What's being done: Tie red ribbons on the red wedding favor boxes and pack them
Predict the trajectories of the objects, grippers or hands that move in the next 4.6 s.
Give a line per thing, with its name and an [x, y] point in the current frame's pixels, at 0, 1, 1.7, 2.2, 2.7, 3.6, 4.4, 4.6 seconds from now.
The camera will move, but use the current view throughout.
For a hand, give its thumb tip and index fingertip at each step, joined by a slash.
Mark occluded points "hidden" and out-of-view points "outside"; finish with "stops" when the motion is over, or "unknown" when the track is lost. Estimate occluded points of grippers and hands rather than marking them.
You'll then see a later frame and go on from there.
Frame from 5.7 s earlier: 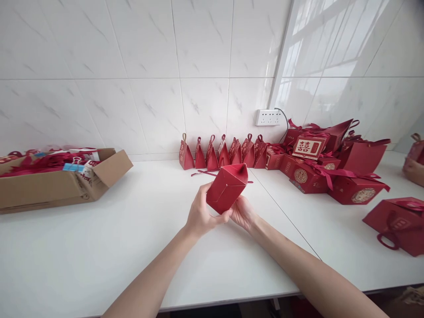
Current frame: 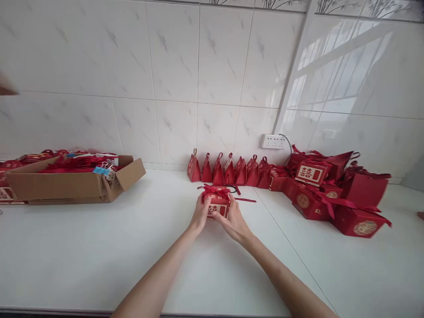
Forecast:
red favor box with ribbon bow and gold characters: [217, 202] [226, 206] stops
left hand: [208, 196]/[208, 193] [214, 200]/[209, 208] [217, 226]/[212, 231] [213, 200]/[209, 198] [214, 199]/[210, 205] [210, 198]/[208, 205] [216, 200]/[210, 208] [219, 202]/[210, 209]
right hand: [213, 211]/[227, 192] [230, 211]/[239, 198] [228, 218]/[238, 191] [227, 221]/[236, 190] [235, 203]/[240, 211] unknown

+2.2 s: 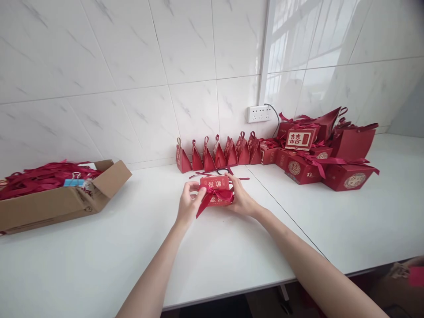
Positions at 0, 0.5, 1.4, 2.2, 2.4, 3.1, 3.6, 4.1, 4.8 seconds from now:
red favor box with ribbon bow and gold characters: [216, 192] [215, 190] [214, 191] [215, 191] [214, 191] [214, 189] [214, 189] [215, 188] [222, 181]
left hand: [202, 188]/[198, 186] [203, 187]/[201, 193] [198, 186]/[197, 194] [204, 188]/[200, 196] [207, 189]/[200, 197] [209, 192]/[205, 193] [204, 185]/[204, 195] [205, 187]/[203, 198] [216, 195]/[213, 205]
right hand: [221, 205]/[225, 172] [224, 186]/[232, 192] unknown

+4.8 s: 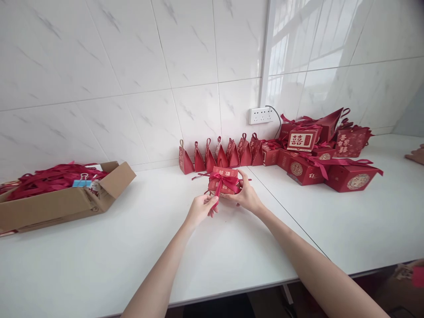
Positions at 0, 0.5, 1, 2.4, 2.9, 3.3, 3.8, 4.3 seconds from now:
red favor box with ribbon bow and gold characters: [224, 182] [220, 187] [219, 189] [218, 190] [217, 189] [214, 190] [216, 194] [218, 190]
left hand: [219, 196]/[215, 206] [210, 221]/[206, 219] [212, 190]/[206, 190] [205, 186]/[203, 195] [203, 186]/[203, 194] [199, 184]/[200, 192] [200, 187]/[199, 194] [206, 192]/[203, 198]
right hand: [223, 195]/[235, 169] [227, 201]/[231, 171] [227, 204]/[227, 173] [228, 182]/[233, 190] [229, 183]/[231, 190] [223, 193]/[230, 192] [222, 212]/[222, 176] [221, 207]/[225, 178]

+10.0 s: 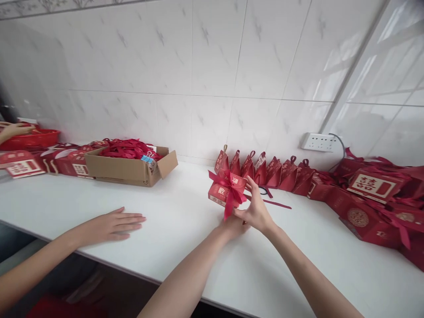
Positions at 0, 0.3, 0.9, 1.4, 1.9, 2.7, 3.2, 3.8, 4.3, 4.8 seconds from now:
red favor box with ribbon bow and gold characters: [227, 190] [254, 202] [257, 207] [256, 207] [257, 206] [260, 207] [257, 204] [255, 201] [259, 205] [259, 204]
right hand: [232, 206]/[246, 175] [264, 221]/[275, 189] [279, 216]/[279, 206] [266, 215]/[274, 217] [271, 205]/[274, 214] [283, 199]/[278, 207] [269, 215]/[272, 199] [268, 214]/[267, 194] [287, 197]/[278, 205] [278, 201]/[276, 207]

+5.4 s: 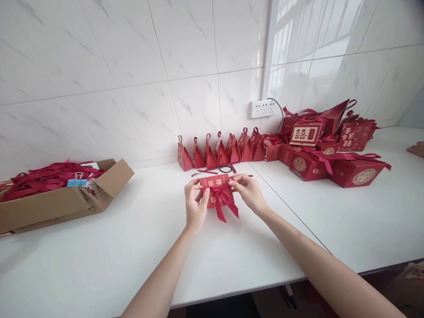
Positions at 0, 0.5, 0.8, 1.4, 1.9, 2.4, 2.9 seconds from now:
red favor box with ribbon bow and gold characters: [216, 191] [221, 190] [221, 190] [221, 191] [216, 191] [221, 186] [229, 175]
left hand: [207, 189]/[204, 190] [206, 188]/[206, 195] [205, 187]/[206, 194] [206, 188]/[205, 194] [198, 186]/[194, 192] [211, 187]/[207, 201] [205, 196]/[202, 204]
right hand: [229, 180]/[232, 184] [232, 176]/[235, 182] [234, 175]/[235, 183] [231, 179]/[233, 179] [223, 208]/[226, 168] [227, 201]/[229, 166] [231, 190]/[243, 157]

